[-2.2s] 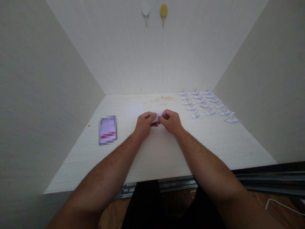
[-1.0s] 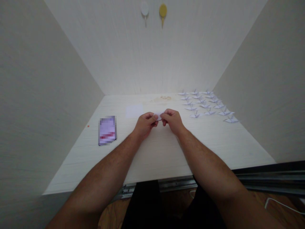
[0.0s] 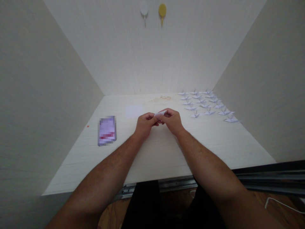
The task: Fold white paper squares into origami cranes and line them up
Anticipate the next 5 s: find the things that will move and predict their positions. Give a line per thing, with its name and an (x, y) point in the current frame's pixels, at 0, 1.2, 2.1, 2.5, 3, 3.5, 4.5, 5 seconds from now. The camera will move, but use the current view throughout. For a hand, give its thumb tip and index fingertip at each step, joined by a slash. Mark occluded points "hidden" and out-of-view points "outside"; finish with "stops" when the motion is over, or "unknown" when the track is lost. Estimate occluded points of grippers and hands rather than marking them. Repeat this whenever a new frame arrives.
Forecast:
right hand: (156, 115)/(159, 116) (161, 111)/(162, 112) (157, 117)/(159, 117) (157, 115)/(161, 116) (162, 109)/(164, 118) (172, 101)/(170, 110) (158, 114)/(161, 116) (161, 112)/(164, 117)

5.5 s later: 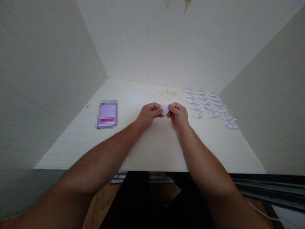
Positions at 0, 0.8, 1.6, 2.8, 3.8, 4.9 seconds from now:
right hand: (168, 106)/(170, 110) (165, 107)/(167, 110) (164, 105)/(168, 108) (165, 106)/(170, 112) (163, 108)/(166, 107) (162, 109)/(165, 105)

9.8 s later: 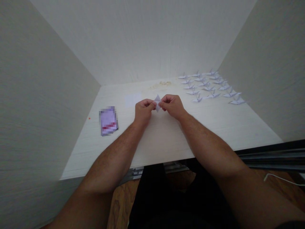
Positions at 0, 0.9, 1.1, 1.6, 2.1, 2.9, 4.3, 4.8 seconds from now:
right hand: (159, 103)/(162, 105) (157, 105)/(158, 100) (159, 100)/(160, 102) (160, 100)/(162, 101) (159, 102)/(158, 100) (162, 104)/(158, 102) (157, 106)/(156, 105) (159, 104)/(160, 105)

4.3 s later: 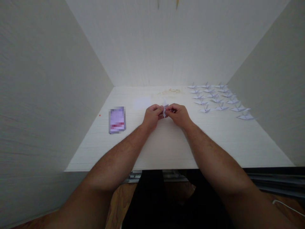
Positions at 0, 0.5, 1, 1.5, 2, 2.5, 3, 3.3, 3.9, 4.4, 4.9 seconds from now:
right hand: (166, 111)/(165, 111) (168, 110)/(168, 111) (168, 110)/(169, 109) (169, 109)/(167, 108) (167, 108)/(168, 107) (168, 107)/(168, 108) (168, 107)/(171, 112) (168, 108)/(169, 109) (171, 106)/(169, 108) (173, 107)/(169, 104) (168, 109)/(167, 107)

